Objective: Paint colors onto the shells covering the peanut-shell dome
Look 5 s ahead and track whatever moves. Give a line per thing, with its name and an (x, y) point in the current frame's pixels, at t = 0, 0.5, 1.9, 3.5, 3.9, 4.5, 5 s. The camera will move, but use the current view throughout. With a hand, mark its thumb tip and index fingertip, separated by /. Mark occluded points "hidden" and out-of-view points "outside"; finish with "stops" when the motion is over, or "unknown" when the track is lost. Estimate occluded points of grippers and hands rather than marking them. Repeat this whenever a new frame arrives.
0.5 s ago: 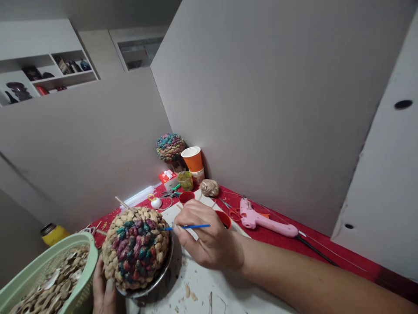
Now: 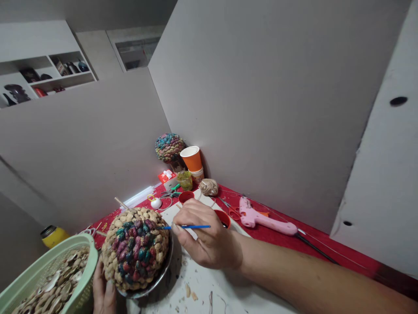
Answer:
blue paintbrush: (184, 227) (184, 227) (197, 194) (197, 187) (187, 185) (179, 200) (181, 201)
left hand: (122, 268)/(108, 248) (118, 270)/(106, 251) (111, 266)/(101, 252) unknown
right hand: (178, 227)/(175, 237) (179, 226)/(176, 237) (190, 195)/(187, 202) (195, 185)/(195, 189) (182, 182)/(187, 183) (171, 202)/(177, 202) (174, 199)/(179, 199)

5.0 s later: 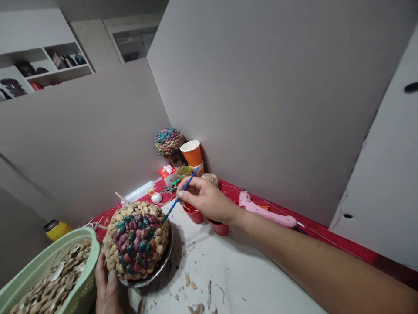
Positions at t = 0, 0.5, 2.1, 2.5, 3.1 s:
blue paintbrush: (180, 194) (181, 193) (184, 190) (186, 199) (182, 224)
right hand: (174, 193)/(179, 193) (170, 193)/(178, 193) (178, 191)/(181, 193) (180, 201)/(175, 200) (182, 224)/(170, 224)

